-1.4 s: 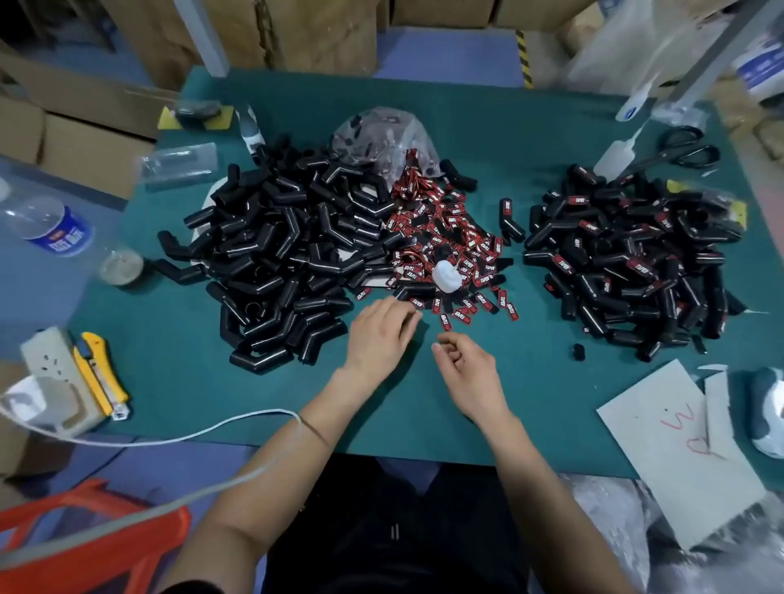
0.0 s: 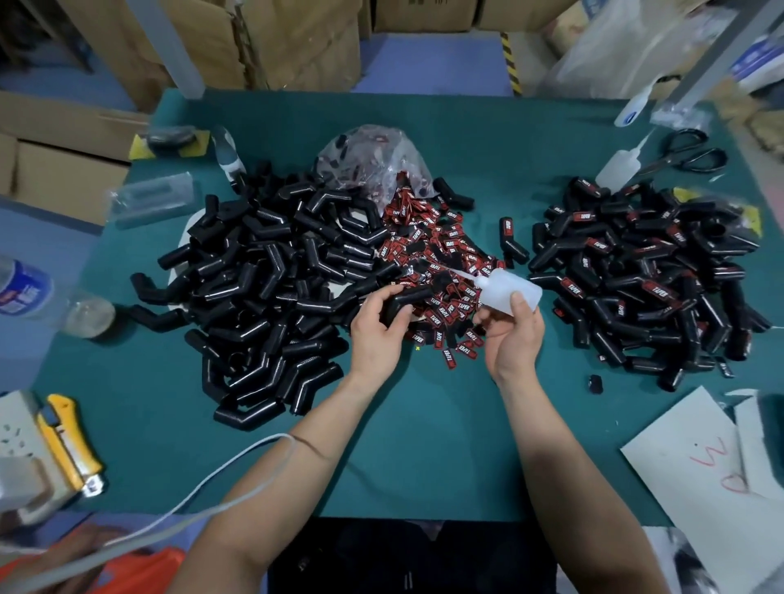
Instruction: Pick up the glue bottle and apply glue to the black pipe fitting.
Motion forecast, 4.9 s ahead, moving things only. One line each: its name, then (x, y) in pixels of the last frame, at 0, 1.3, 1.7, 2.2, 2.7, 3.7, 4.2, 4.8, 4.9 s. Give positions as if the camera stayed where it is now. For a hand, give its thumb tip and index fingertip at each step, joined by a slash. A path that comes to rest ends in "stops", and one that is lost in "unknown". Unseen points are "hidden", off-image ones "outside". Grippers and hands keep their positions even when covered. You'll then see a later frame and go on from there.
white squeeze glue bottle: (507, 291) (510, 303) (519, 305) (514, 308) (507, 307) stops
right hand: (510, 292)/(504, 285) (510, 300)/(514, 298) (518, 301)/(519, 299) (513, 305)/(516, 314) (506, 305)/(508, 310) stops

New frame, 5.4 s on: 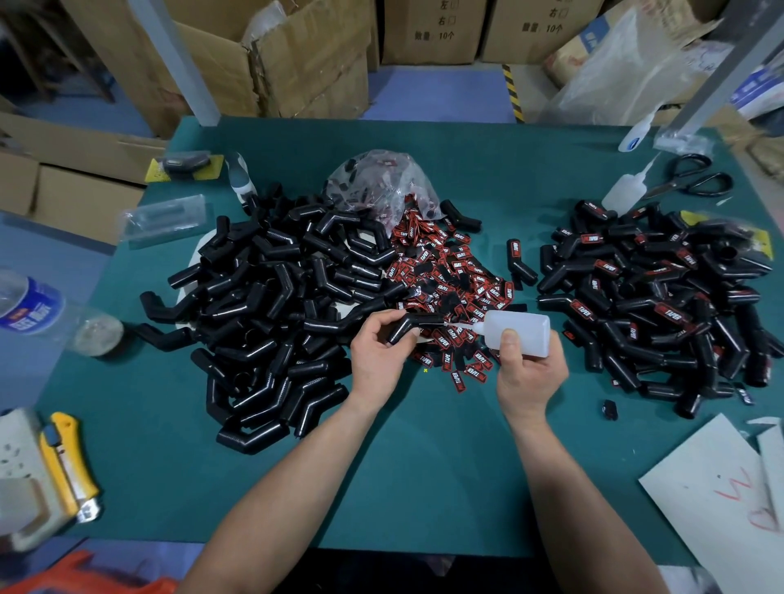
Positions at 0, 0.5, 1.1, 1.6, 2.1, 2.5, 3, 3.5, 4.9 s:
right hand: (510, 330)/(515, 328) (511, 331)/(516, 331) (516, 327)/(521, 329) (509, 331)/(515, 332) (516, 329)/(520, 329) (509, 331)/(515, 330) (514, 328)/(520, 325) (516, 328)/(521, 329) (521, 328)/(533, 325)

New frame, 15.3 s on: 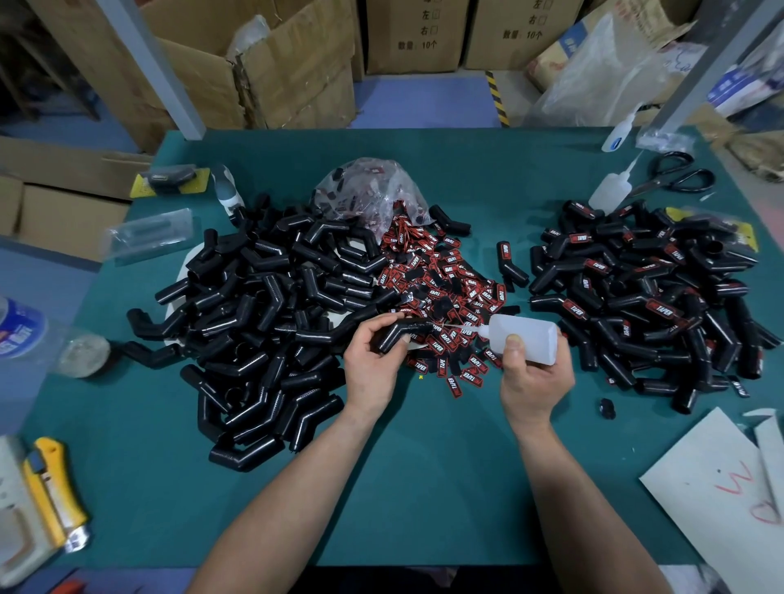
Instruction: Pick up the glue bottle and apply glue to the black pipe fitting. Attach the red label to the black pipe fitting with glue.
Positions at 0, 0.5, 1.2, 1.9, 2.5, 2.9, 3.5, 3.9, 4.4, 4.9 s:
white squeeze glue bottle: (521, 338) (502, 322) (536, 317) stops
small red label: hidden hidden hidden hidden hidden hidden (460, 327) (466, 319) (454, 314) (422, 330)
right hand: (517, 334)/(529, 331) (489, 322)/(506, 303) (527, 321)/(549, 313) (438, 352)/(443, 337) (436, 351)/(446, 338) (447, 339)/(449, 335) (457, 335)/(456, 338) (468, 327)/(472, 329) (456, 319)/(462, 309) (434, 332)/(431, 321)

